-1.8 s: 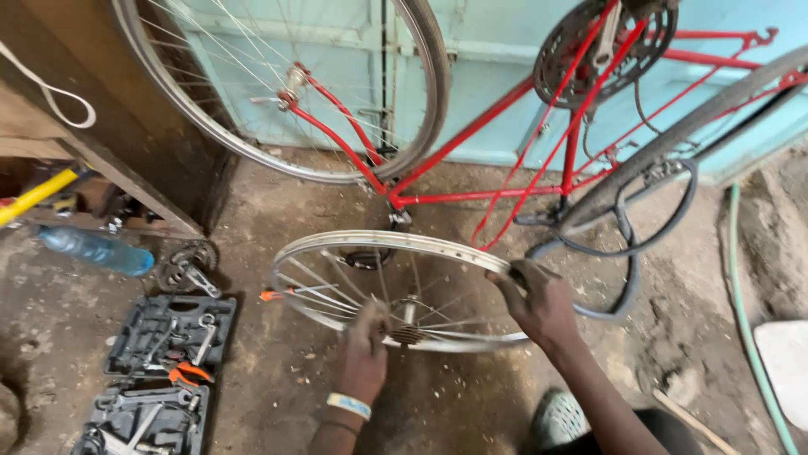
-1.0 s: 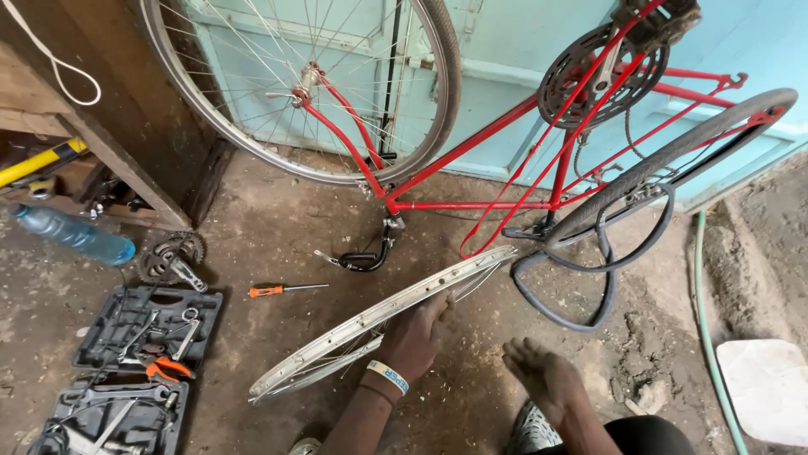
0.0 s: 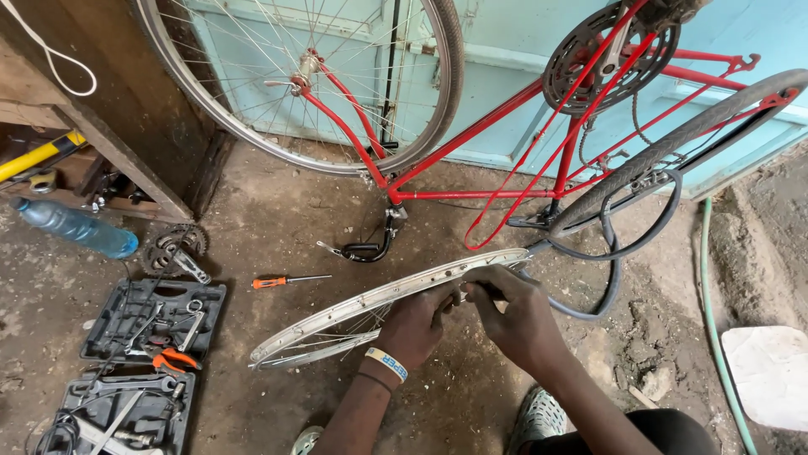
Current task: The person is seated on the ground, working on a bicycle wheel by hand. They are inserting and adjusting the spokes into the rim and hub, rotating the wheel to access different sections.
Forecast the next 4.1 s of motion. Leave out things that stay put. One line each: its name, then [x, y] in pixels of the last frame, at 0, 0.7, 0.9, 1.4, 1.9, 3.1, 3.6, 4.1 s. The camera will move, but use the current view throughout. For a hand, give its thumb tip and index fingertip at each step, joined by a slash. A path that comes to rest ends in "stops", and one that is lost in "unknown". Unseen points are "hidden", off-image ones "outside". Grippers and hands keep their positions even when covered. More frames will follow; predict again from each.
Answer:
silver spoked bicycle wheel without tire: [389, 312] [390, 310] [388, 310] [388, 311] [387, 310] [390, 312] [385, 311] [394, 291]
left hand: [442, 304]/[460, 288] [447, 301]/[460, 300] [445, 301]/[460, 291] [446, 304]/[460, 285] [448, 303]/[462, 285] [453, 307]/[464, 301] [455, 301]/[465, 295] [385, 269]/[391, 278]
right hand: [470, 286]/[462, 279] [475, 286]/[467, 277] [475, 278]/[458, 276] [465, 281]/[463, 283] [495, 261]/[481, 267] [459, 284]/[480, 295] [479, 259]/[475, 251] [475, 233]/[477, 241]

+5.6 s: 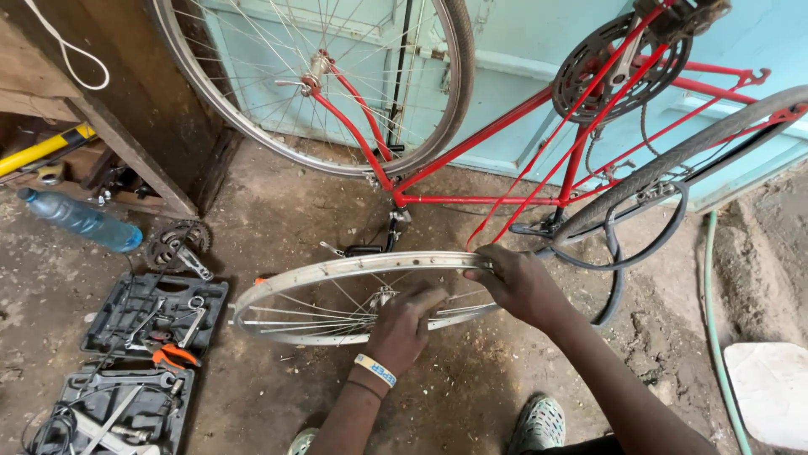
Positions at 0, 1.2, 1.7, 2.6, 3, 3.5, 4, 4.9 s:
left hand: [427, 307]/[452, 298] [434, 293]/[452, 275] [436, 290]/[452, 280] [439, 290]/[454, 278] [443, 292]/[459, 281] [439, 295]/[455, 284] [441, 297]/[456, 284] [435, 286]/[439, 291]
right hand: [468, 273]/[472, 259] [465, 281]/[463, 271] [462, 266]/[446, 267] [456, 274]/[460, 279] [457, 263]/[472, 279] [454, 275]/[476, 284] [455, 279]/[476, 286] [484, 269]/[479, 243]

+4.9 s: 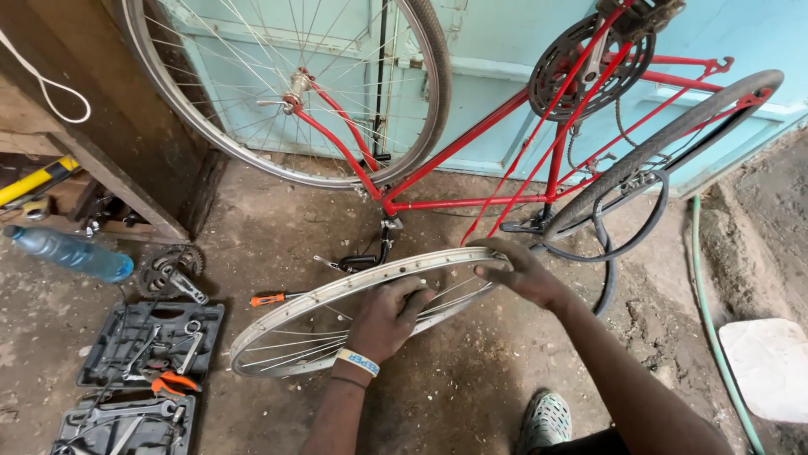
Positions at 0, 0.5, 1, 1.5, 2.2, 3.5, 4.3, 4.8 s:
silver spoked bicycle wheel without tire: [371, 313] [381, 307] [353, 325] [351, 329] [346, 330] [346, 328] [347, 313] [344, 338]
left hand: [428, 292]/[433, 296] [297, 300]/[296, 298] [440, 312]/[444, 300] [440, 315]/[447, 319] [439, 312]/[443, 318] [441, 301]/[443, 300] [427, 325]/[443, 324] [437, 334]/[454, 311]
right hand: [475, 271]/[469, 246] [472, 263]/[473, 253] [452, 296]/[452, 269] [457, 287]/[461, 289] [455, 283]/[457, 284] [466, 256]/[465, 260] [466, 252]/[468, 261] [470, 301]/[464, 290]

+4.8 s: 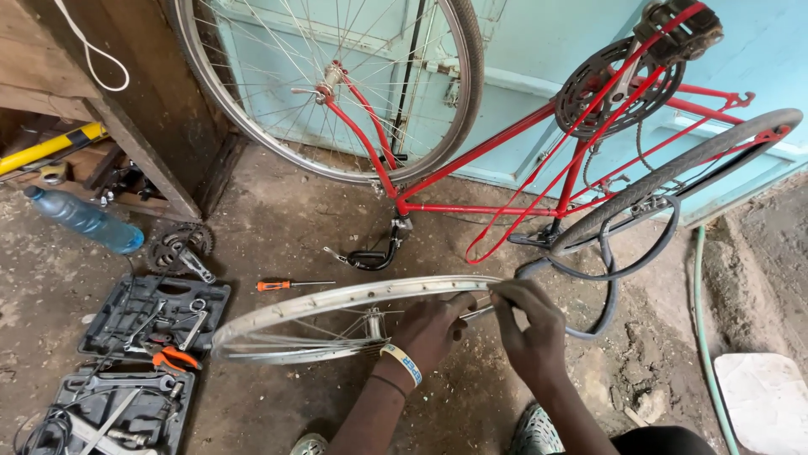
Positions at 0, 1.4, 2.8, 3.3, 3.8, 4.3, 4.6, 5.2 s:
silver spoked bicycle wheel without tire: [364, 321] [365, 339] [368, 337] [366, 338] [351, 325] [342, 292] [337, 294] [335, 308]
left hand: [452, 327]/[472, 306] [458, 322]/[470, 318] [469, 322]/[469, 321] [466, 318]/[472, 305] [440, 301]/[450, 292] [369, 269]/[382, 267] [414, 280]/[411, 272] [429, 286]/[428, 300]
right hand: [493, 295]/[488, 285] [486, 313]/[477, 313] [473, 308]/[489, 320] [465, 309]/[481, 314] [485, 254]/[477, 235] [464, 251]/[457, 249] [451, 253]/[442, 253] [458, 264]/[461, 275]

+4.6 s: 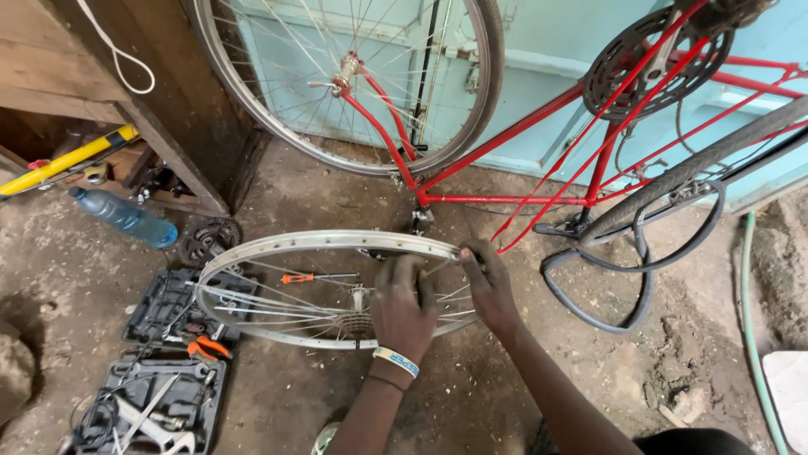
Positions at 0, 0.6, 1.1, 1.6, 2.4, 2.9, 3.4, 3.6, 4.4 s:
silver spoked bicycle wheel without tire: [350, 292] [349, 305] [346, 304] [345, 305] [349, 303] [349, 303] [348, 303] [348, 303] [344, 311]
left hand: [426, 278]/[423, 269] [444, 282]/[443, 296] [443, 283]/[438, 297] [444, 278]/[436, 295] [447, 282]/[440, 296] [446, 290]/[438, 296] [444, 297]/[439, 295] [442, 295]/[437, 295] [453, 321]/[452, 318]
right hand: [465, 249]/[456, 249] [473, 260]/[477, 271] [462, 274]/[468, 273] [465, 274]/[463, 273] [465, 271]/[467, 263] [462, 273]/[461, 268] [461, 270]/[457, 270] [462, 267]/[464, 264] [484, 247]/[478, 255]

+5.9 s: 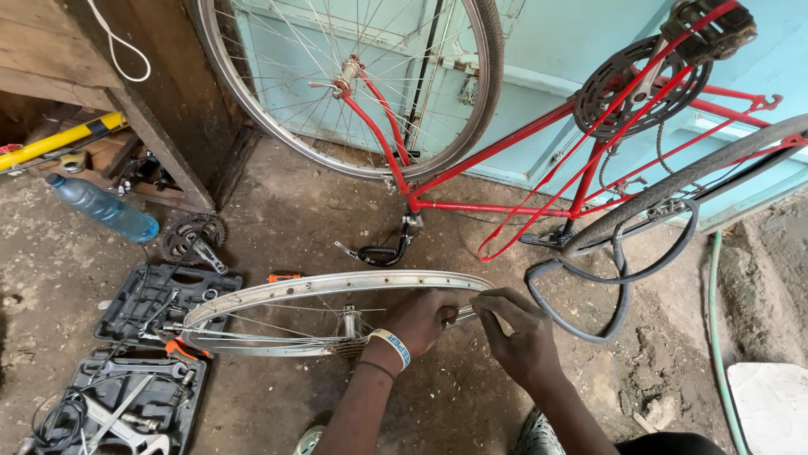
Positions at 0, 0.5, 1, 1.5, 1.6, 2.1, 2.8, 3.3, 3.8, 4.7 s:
silver spoked bicycle wheel without tire: [343, 316] [343, 317] [345, 316] [345, 318] [347, 318] [344, 319] [345, 316] [333, 302] [414, 300] [425, 294]
left hand: [442, 314]/[462, 321] [445, 315]/[454, 324] [449, 315]/[447, 330] [449, 316]/[447, 333] [449, 316]/[449, 331] [448, 317]/[448, 329] [475, 322]/[472, 333] [407, 309]/[406, 303] [432, 310]/[428, 311] [460, 290]/[455, 282]
right hand: [477, 308]/[471, 301] [472, 303]/[483, 317] [469, 299]/[491, 318] [472, 299]/[491, 321] [473, 302]/[488, 316] [471, 298]/[492, 319] [492, 289]/[483, 306] [451, 261]/[454, 289] [473, 244]/[475, 265] [506, 247]/[503, 267]

